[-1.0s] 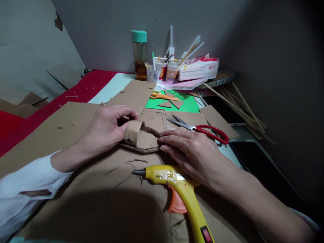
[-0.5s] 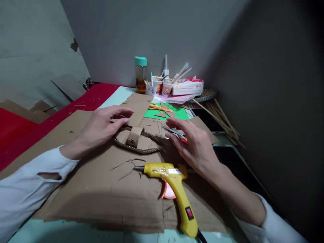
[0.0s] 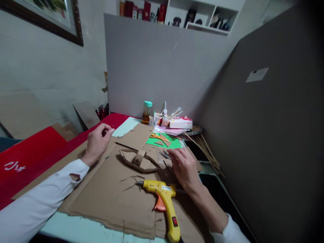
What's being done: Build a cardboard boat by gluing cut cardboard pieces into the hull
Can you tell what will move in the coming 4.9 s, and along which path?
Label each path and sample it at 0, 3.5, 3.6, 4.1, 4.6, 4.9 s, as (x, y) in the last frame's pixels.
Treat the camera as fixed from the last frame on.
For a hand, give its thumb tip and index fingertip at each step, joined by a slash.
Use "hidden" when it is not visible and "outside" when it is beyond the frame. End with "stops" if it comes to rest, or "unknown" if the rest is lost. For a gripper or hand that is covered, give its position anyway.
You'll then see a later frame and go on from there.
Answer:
small triangular cardboard piece: (159, 142) (159, 142) (159, 142) (159, 142) (157, 136) (147, 149)
right hand: (171, 153)/(166, 152) (147, 213)/(135, 211) (155, 190)/(147, 189) (157, 144)/(159, 140) (155, 135)/(156, 137) (149, 147)/(154, 150)

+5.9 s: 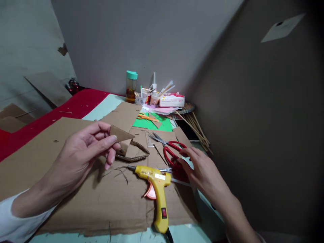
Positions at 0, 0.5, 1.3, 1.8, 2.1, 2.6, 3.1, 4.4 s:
small triangular cardboard piece: (120, 134) (117, 129) (122, 136) (122, 135) (120, 125) (145, 127) (154, 145) (156, 151)
large red-handled scissors: (168, 145) (169, 144) (174, 149) (180, 154) (180, 154) (180, 170) (174, 171) (172, 174)
left hand: (121, 140)/(112, 133) (117, 131)/(111, 138) (123, 138)/(119, 144) (121, 137)/(119, 141) (120, 129)/(114, 131) (148, 133)/(135, 134) (149, 145)/(145, 149) (155, 151)/(150, 166)
right hand: (180, 157)/(177, 156) (176, 150)/(171, 150) unknown

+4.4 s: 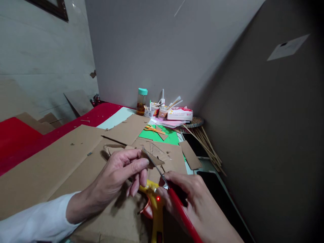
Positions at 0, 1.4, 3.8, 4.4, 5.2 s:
small triangular cardboard piece: (151, 159) (174, 166) (160, 161) (162, 169) (170, 184)
large red-handled scissors: (169, 188) (187, 179) (180, 194) (183, 191) (188, 187)
left hand: (152, 161)/(147, 176) (181, 164)/(168, 171) (165, 165)/(156, 178) (165, 171)/(153, 186) (177, 190)/(164, 203)
right hand: (158, 189)/(161, 198) (171, 171)/(192, 192) (157, 192)/(167, 199) unknown

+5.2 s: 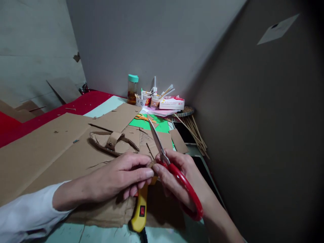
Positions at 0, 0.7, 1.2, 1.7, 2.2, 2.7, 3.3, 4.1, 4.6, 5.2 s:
small triangular cardboard piece: (152, 165) (150, 158) (135, 146) (136, 153) (137, 152) (143, 155) (150, 159) (153, 164) (133, 138) (140, 146)
large red-handled scissors: (169, 166) (173, 160) (166, 173) (162, 178) (162, 178) (161, 175) (183, 154) (172, 161) (164, 175) (159, 177)
left hand: (158, 169)/(146, 181) (157, 164)/(145, 181) (139, 151)/(131, 164) (140, 158)/(136, 169) (142, 154)/(137, 168) (148, 154)/(135, 171) (153, 160)/(147, 174) (156, 165)/(146, 177) (136, 140)/(130, 149) (142, 148)/(136, 156)
right hand: (148, 172)/(159, 173) (150, 164)/(160, 170) (140, 190)/(151, 176) (138, 191)/(155, 189) (145, 181)/(161, 191) (143, 174)/(162, 186) (162, 151)/(172, 167) (149, 162)/(158, 167) (136, 194)/(144, 177) (135, 183)/(146, 181)

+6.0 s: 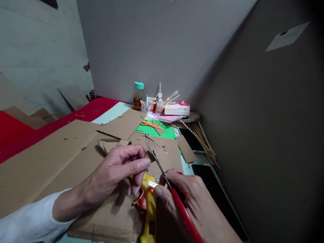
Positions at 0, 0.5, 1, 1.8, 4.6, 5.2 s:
small triangular cardboard piece: (150, 156) (150, 157) (153, 162) (149, 168) (116, 157) (122, 151)
large red-handled scissors: (172, 190) (171, 190) (171, 187) (178, 177) (170, 179) (158, 172)
left hand: (152, 159)/(142, 170) (155, 159)/(144, 174) (160, 165)/(151, 180) (161, 176)/(157, 189) (116, 153)/(114, 156) (123, 152)/(125, 154)
right hand: (152, 188)/(167, 204) (154, 190)/(171, 204) (152, 187)/(160, 200) (155, 182)/(166, 191) (148, 190)/(158, 186) (131, 187)/(148, 180)

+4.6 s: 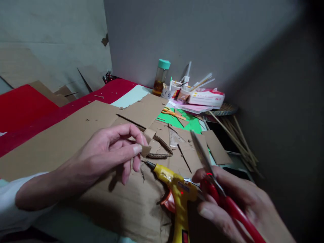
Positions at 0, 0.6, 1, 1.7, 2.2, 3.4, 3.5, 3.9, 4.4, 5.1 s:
small triangular cardboard piece: (145, 151) (156, 146) (157, 153) (157, 152) (158, 153) (170, 161) (174, 162) (184, 173) (182, 184) (176, 169)
large red-handled scissors: (219, 192) (202, 179) (189, 196) (187, 194) (186, 196) (186, 190) (189, 190) (242, 171) (215, 181) (215, 192)
left hand: (146, 146)/(142, 149) (158, 148)/(158, 150) (162, 156)/(156, 164) (161, 156)/(158, 167) (164, 160)/(158, 171) (174, 167)/(161, 180) (178, 166)/(166, 181) (193, 176)/(181, 177) (186, 183)/(177, 187) (180, 171)/(174, 168)
right hand: (191, 203)/(194, 193) (168, 194)/(182, 184) (161, 223)/(170, 181) (158, 213)/(171, 187) (171, 189)/(173, 201) (166, 192)/(183, 202) (171, 190)/(186, 204) (203, 168)/(205, 170) (183, 189)/(197, 192) (178, 210)/(194, 191)

